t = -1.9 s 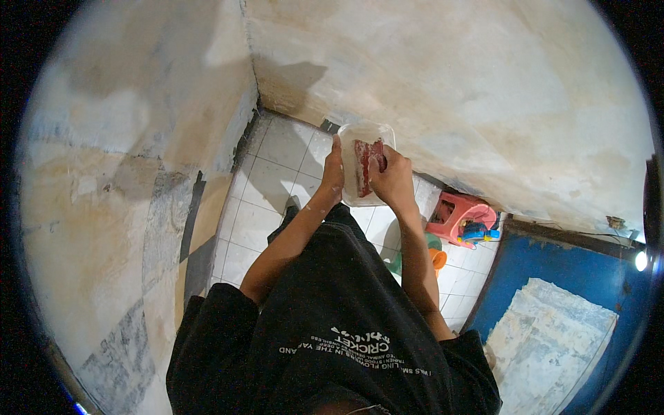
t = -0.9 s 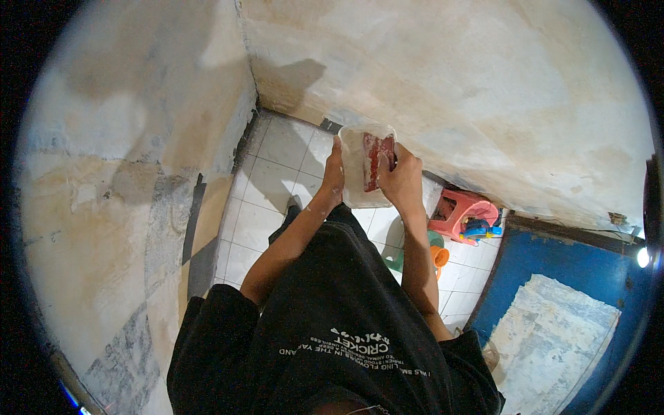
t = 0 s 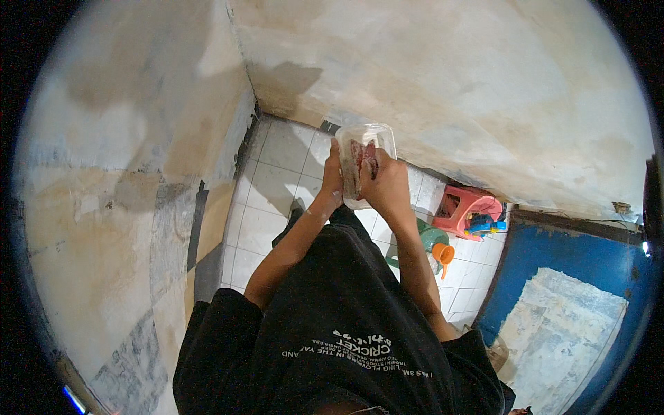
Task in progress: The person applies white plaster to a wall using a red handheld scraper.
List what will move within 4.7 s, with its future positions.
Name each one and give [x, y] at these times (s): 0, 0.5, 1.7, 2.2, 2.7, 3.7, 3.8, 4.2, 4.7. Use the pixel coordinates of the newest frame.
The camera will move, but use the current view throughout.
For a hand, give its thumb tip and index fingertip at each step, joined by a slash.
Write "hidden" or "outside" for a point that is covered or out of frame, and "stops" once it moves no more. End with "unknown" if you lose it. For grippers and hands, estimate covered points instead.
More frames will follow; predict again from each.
clear plastic plaster tub: [365, 165] [363, 166] [356, 168] [356, 166] [356, 167] [361, 165] [361, 165] [356, 167] [350, 164]
red plastic scraper: [363, 164] [357, 164] [353, 165] [352, 163] [356, 165] [400, 174] [385, 180] [401, 182] [413, 184]
left hand: [331, 140]/[357, 139] [329, 141]/[355, 142] [323, 144]/[352, 144] [321, 143]/[350, 143] [323, 143]/[351, 143] [329, 129]/[360, 135] [333, 127]/[362, 136] [333, 123]/[358, 135] [328, 122]/[353, 132]
right hand: [367, 163]/[373, 163] [361, 160]/[366, 158] [359, 165]/[363, 162] [358, 162]/[362, 160] [363, 161]/[368, 159] [409, 188]/[401, 169] [410, 195]/[396, 178] [419, 203]/[409, 188] [429, 206]/[419, 192]

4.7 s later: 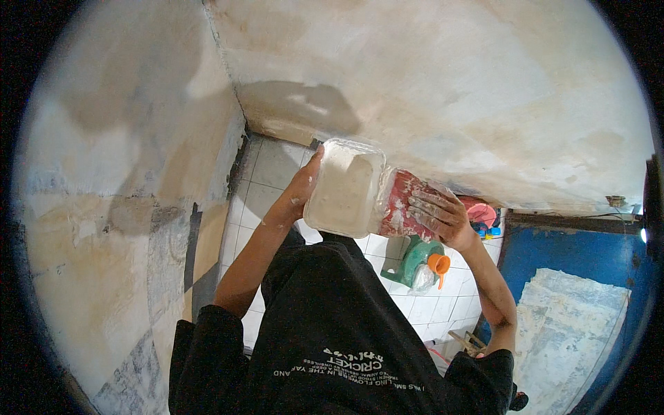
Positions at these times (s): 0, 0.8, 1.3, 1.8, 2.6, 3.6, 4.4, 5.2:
clear plastic plaster tub: [345, 188] [335, 182] [337, 179] [335, 178] [328, 168] [332, 174] stops
red plastic scraper: [409, 205] [387, 186] [391, 191] [413, 189] [402, 200] [373, 182] [451, 141] [394, 136]
left hand: [322, 146]/[347, 155] [305, 143]/[331, 143] [307, 138]/[331, 141] [309, 135]/[332, 136] [300, 127]/[323, 128] [307, 133]/[331, 135] [308, 123]/[332, 124] [318, 133]/[336, 131]
right hand: [425, 226]/[416, 213] [403, 185]/[400, 174] [405, 189]/[403, 179] [419, 195]/[419, 181] [403, 208]/[407, 191] [382, 184]/[372, 174] [451, 162]/[452, 154] [410, 151]/[408, 145]

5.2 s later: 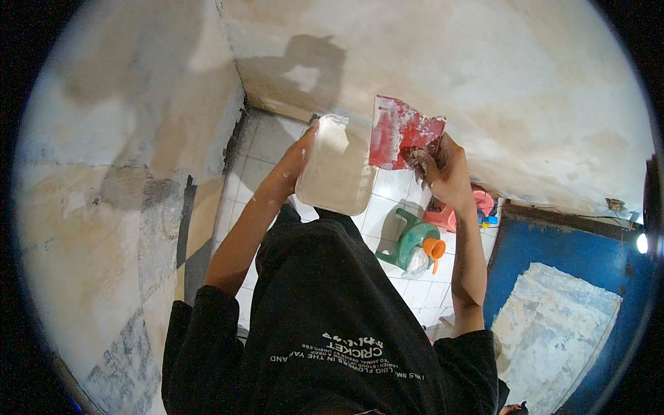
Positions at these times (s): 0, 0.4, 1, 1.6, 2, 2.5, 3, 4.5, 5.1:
clear plastic plaster tub: [338, 166] [344, 149] [346, 154] [360, 163] [360, 161] [351, 151] [352, 141] [369, 164] [380, 167]
red plastic scraper: [405, 135] [400, 148] [394, 153] [404, 119] [398, 147] [394, 166] [369, 198] [392, 163] [413, 126]
left hand: [324, 126]/[342, 124] [326, 110]/[349, 117] [327, 112]/[346, 129] [345, 121]/[360, 137] [337, 121]/[355, 139] [324, 117]/[345, 127] [314, 118]/[338, 120] [338, 133]/[362, 139] [351, 132]/[370, 141]
right hand: [420, 151]/[418, 146] [412, 166]/[412, 159] [414, 177]/[414, 152] [426, 137]/[422, 121] [418, 161]/[415, 145] [406, 184]/[408, 169] [384, 211]/[387, 193] [406, 183]/[406, 171] [436, 148]/[435, 139]

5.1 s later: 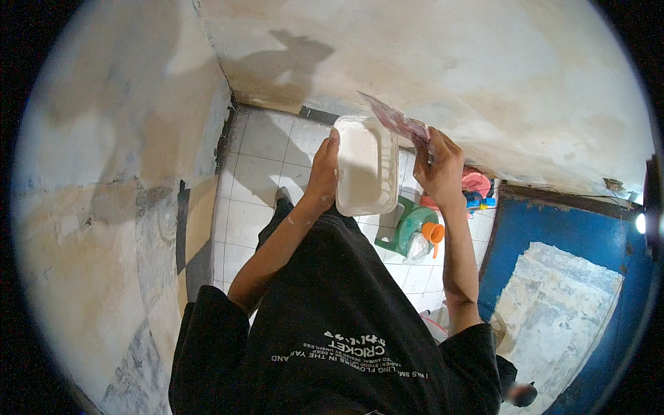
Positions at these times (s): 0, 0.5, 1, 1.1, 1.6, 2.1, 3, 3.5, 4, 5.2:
red plastic scraper: [397, 120] [401, 125] [421, 125] [422, 113] [416, 109] [423, 117] [416, 114] [413, 142] [418, 132] [402, 138]
right hand: [424, 143]/[422, 134] [432, 146]/[424, 133] [441, 154]/[436, 142] [443, 140]/[441, 131] [437, 133]/[434, 123] [442, 142]/[442, 135] [441, 135]/[435, 125] [437, 160]/[432, 151] [438, 152]/[438, 146] [425, 159]/[423, 152]

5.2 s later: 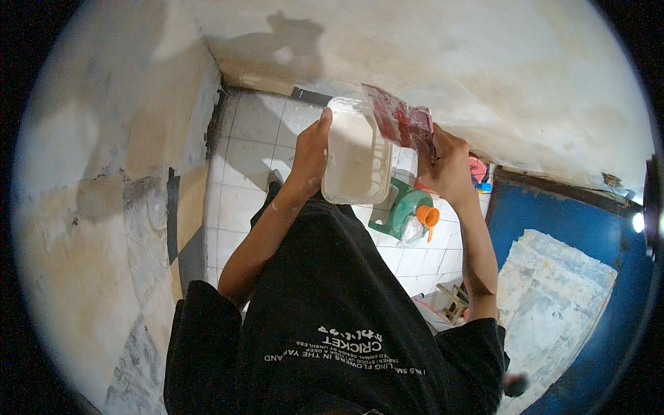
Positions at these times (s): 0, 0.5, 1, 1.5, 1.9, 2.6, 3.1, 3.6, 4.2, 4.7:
clear plastic plaster tub: [358, 151] [361, 149] [357, 143] [335, 124] [332, 119] [319, 110] [322, 107] [311, 103] [327, 121] [331, 130]
red plastic scraper: [398, 119] [391, 121] [392, 160] [364, 196] [415, 159] [391, 180] [351, 164] [409, 160] [396, 148] [392, 165]
left hand: [326, 111]/[348, 125] [332, 107]/[350, 123] [322, 107]/[345, 117] [290, 100]/[317, 99] [287, 97]/[307, 95] [268, 99]/[290, 91] [271, 88]/[297, 83] [263, 90]/[284, 80] [283, 103]/[306, 100] [290, 111]/[314, 111]
right hand: [424, 142]/[421, 135] [416, 145]/[415, 135] [415, 178]/[411, 169] [396, 211]/[390, 191] [413, 187]/[410, 183] [390, 200]/[386, 193] [372, 185]/[365, 168] [418, 184]/[432, 164] [418, 147]/[405, 111] [413, 155]/[402, 136]

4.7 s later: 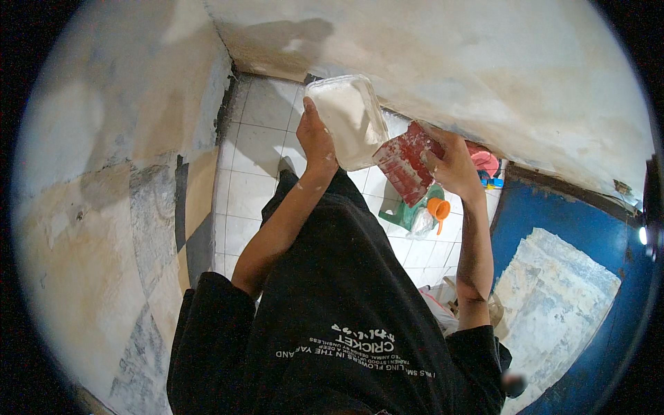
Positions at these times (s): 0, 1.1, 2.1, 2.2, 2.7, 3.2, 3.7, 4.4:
clear plastic plaster tub: [347, 121] [352, 122] [355, 125] [354, 125] [355, 126] [353, 128] [358, 129] [357, 136]
red plastic scraper: [409, 162] [421, 162] [417, 171] [416, 172] [403, 182] [418, 154] [379, 129] [367, 136]
left hand: [304, 100]/[328, 101] [310, 100]/[334, 103] [313, 104]/[336, 103] [312, 104]/[335, 103] [313, 105]/[336, 108] [314, 105]/[335, 101] [317, 114]/[350, 104] [317, 115]/[348, 108]
right hand: [431, 153]/[420, 132] [444, 158]/[432, 128] [440, 166]/[428, 144] [438, 163]/[433, 153] [424, 176]/[419, 149] [435, 165]/[436, 146] [388, 146]/[394, 141] [381, 141]/[379, 131]

